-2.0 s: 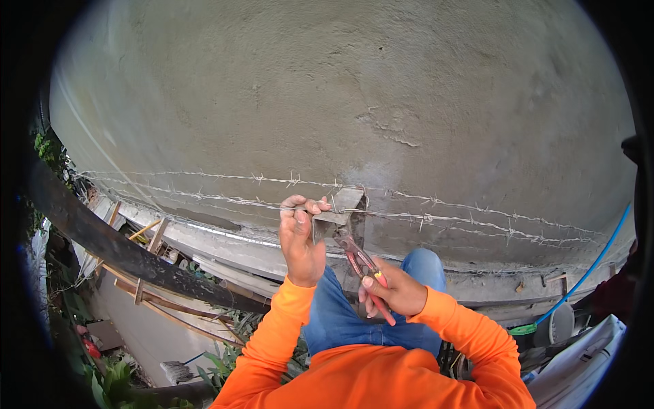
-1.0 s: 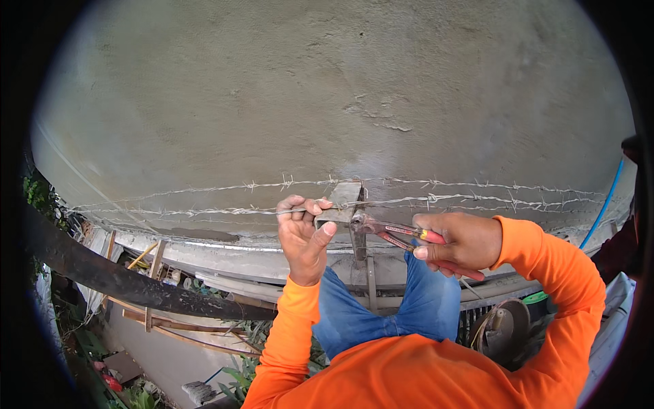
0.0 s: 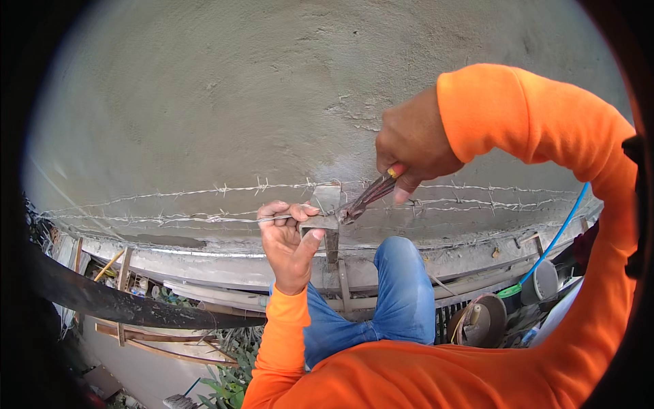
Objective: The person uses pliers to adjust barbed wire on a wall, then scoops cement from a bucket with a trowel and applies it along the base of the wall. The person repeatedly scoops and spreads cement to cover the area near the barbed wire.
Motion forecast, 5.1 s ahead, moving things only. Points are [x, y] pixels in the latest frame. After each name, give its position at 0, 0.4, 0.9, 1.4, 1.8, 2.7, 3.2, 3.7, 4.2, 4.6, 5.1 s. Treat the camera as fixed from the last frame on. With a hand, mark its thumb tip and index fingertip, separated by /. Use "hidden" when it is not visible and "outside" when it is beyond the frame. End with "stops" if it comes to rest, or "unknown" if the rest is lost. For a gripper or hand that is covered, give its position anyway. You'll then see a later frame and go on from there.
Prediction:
red-handled pliers: [380, 187] [371, 260] [335, 264] [350, 279] [337, 273] [322, 279] [361, 280] [335, 291] [352, 294] [324, 280] [317, 287]
left hand: [324, 231]/[283, 202] [320, 234]/[279, 205] [310, 232]/[273, 207] [309, 230]/[276, 211] [312, 228]/[275, 211] stops
right hand: [405, 198]/[417, 175] [372, 269]/[366, 276] [333, 271]/[320, 276] [342, 279]/[326, 285] [344, 276]/[327, 287] [318, 284]/[310, 291] [343, 282]/[346, 289] [322, 282]/[313, 290] [343, 287]/[334, 290] [326, 280]/[322, 288] [313, 288]/[313, 293]

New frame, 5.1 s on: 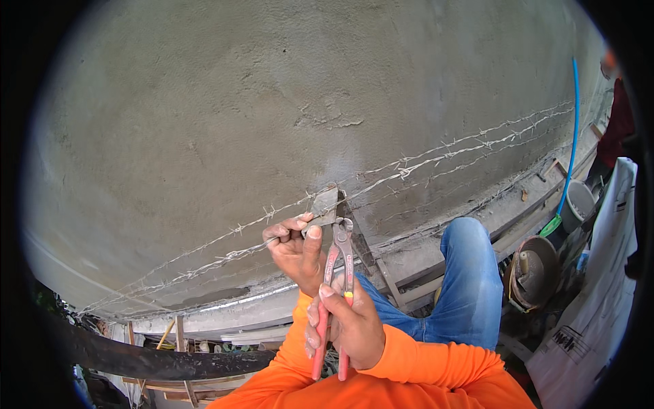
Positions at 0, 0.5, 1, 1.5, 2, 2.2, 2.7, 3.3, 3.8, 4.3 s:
red-handled pliers: [338, 283] [443, 244] [484, 177] [450, 206] [423, 227] [421, 238] [420, 227] [465, 276] [555, 165] [567, 107]
left hand: [318, 228]/[283, 227] [277, 231]/[313, 208] [304, 224]/[327, 200] [302, 242]/[333, 201] [309, 267]/[330, 207] [301, 260]/[324, 205] [300, 240]/[316, 207] [260, 247]/[254, 208] [271, 241]/[261, 216] [264, 246]/[255, 227]
right hand: [334, 286]/[337, 291] [442, 237]/[444, 241] [494, 151]/[485, 154] [499, 186]/[498, 185] [420, 222]/[426, 212] [409, 230]/[411, 220] [416, 209]/[411, 219] [460, 287]/[463, 283] [553, 170]/[555, 171] [569, 105]/[569, 107]

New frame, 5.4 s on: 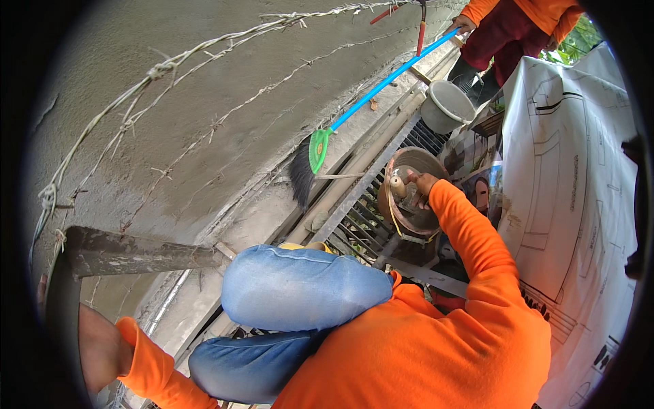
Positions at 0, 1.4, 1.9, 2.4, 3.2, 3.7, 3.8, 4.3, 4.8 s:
round cement bucket with yellow handle: [415, 192] [415, 192] [415, 192] [415, 192] [420, 185] [407, 185] [399, 185] [304, 222] [248, 275]
wooden-handled trowel: [405, 193] [413, 186] [426, 190] [433, 182] [407, 198] [383, 112] [382, 111] [265, 201] [202, 321]
right hand: [410, 170]/[405, 183] [421, 191]/[422, 181] [447, 203]/[443, 191] [427, 207]/[440, 207] [422, 221]/[428, 210] [421, 150]/[423, 131] [417, 152]/[418, 131] [347, 186]/[340, 166] [253, 243]/[227, 245]

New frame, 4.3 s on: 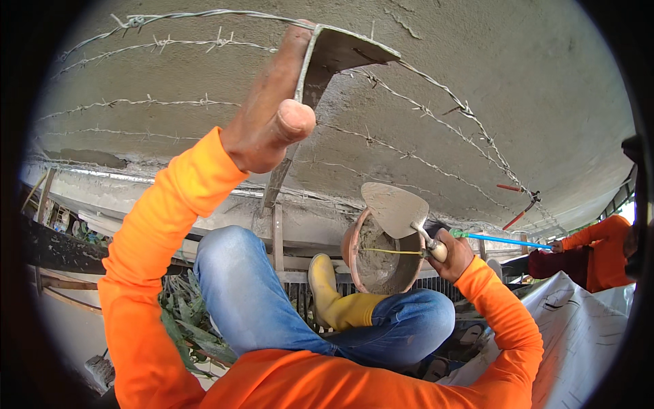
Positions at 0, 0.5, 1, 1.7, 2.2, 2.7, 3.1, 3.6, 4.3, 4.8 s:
round cement bucket with yellow handle: [382, 253] [336, 239] [258, 257] [249, 282] [222, 314] [218, 313] [231, 312] [228, 325] [220, 317] [216, 312]
wooden-handled trowel: [403, 217] [308, 218] [221, 208] [140, 243] [145, 305] [111, 335] [127, 283] [204, 304] [245, 301] [258, 291]
left hand: [292, 130]/[330, 36] [357, 155]/[332, 47] [378, 135]/[301, 45] [326, 128]/[279, 90] [175, 299]/[185, 294] [203, 371]/[195, 337] [214, 352]/[205, 348] [208, 337]/[199, 333] [191, 336]/[180, 328] [186, 313]/[178, 309]
right hand: [429, 256]/[437, 243] [373, 228]/[368, 211] [284, 244]/[268, 217] [259, 271]/[223, 247] [227, 322]/[203, 300] [172, 343]/[149, 322] [183, 290]/[172, 272] [215, 285]/[206, 282] [264, 263]/[249, 264] [269, 268]/[254, 265]

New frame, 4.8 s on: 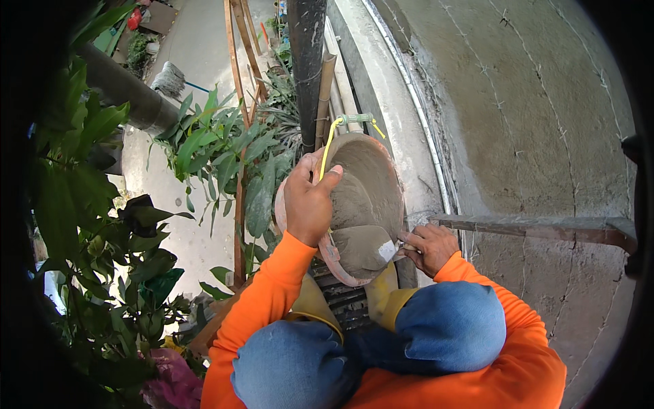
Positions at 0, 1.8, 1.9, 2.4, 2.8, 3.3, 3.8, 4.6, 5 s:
round cement bucket with yellow handle: [345, 209] [339, 182] [339, 180] [333, 178] [333, 173] [333, 177] stops
wooden-handled trowel: [373, 248] [424, 70] [422, 65] [427, 55] [423, 56] [417, 46] [410, 70] [414, 76] [416, 76]
left hand: [337, 169]/[334, 156] [299, 178]/[294, 165] [298, 177]/[293, 166] [299, 176]/[293, 169] [303, 171]/[298, 165] [301, 174]/[293, 166] stops
right hand: [406, 253]/[404, 235] [421, 71]/[425, 80] [421, 67]/[424, 76] [426, 56]/[428, 65] [438, 59]/[444, 62] [413, 70]/[419, 67] [405, 81]/[415, 81] [410, 86]/[418, 87] [413, 89]/[422, 89]

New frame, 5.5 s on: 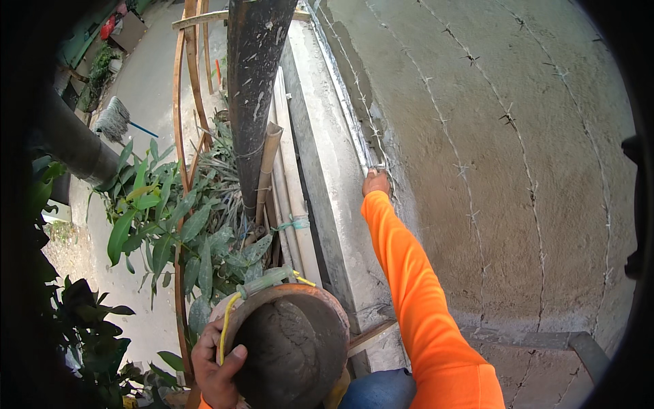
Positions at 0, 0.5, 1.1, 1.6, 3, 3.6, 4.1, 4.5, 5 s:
round cement bucket with yellow handle: [283, 347] [283, 351] [284, 352] [299, 360] [301, 359] [298, 358] [294, 353] [290, 356] [288, 358]
wooden-handled trowel: [375, 156] [379, 165] [378, 211] [326, 381] [405, 223] [399, 175] [387, 159] [397, 159] [392, 168]
left hand: [244, 351]/[237, 331] [238, 346]/[233, 324] [234, 327]/[233, 318] [267, 329]/[262, 305] [260, 336]/[257, 315] [251, 339]/[248, 316] [249, 343]/[245, 321] [247, 343]/[245, 325] [252, 345]/[247, 326]
right hand: [371, 171]/[379, 170] [364, 191]/[379, 185] [365, 257]/[378, 242] [384, 387]/[380, 375] [391, 267]/[406, 256] [395, 200]/[403, 202] [388, 165]/[389, 174] [397, 157]/[396, 167] [393, 169]/[396, 182]

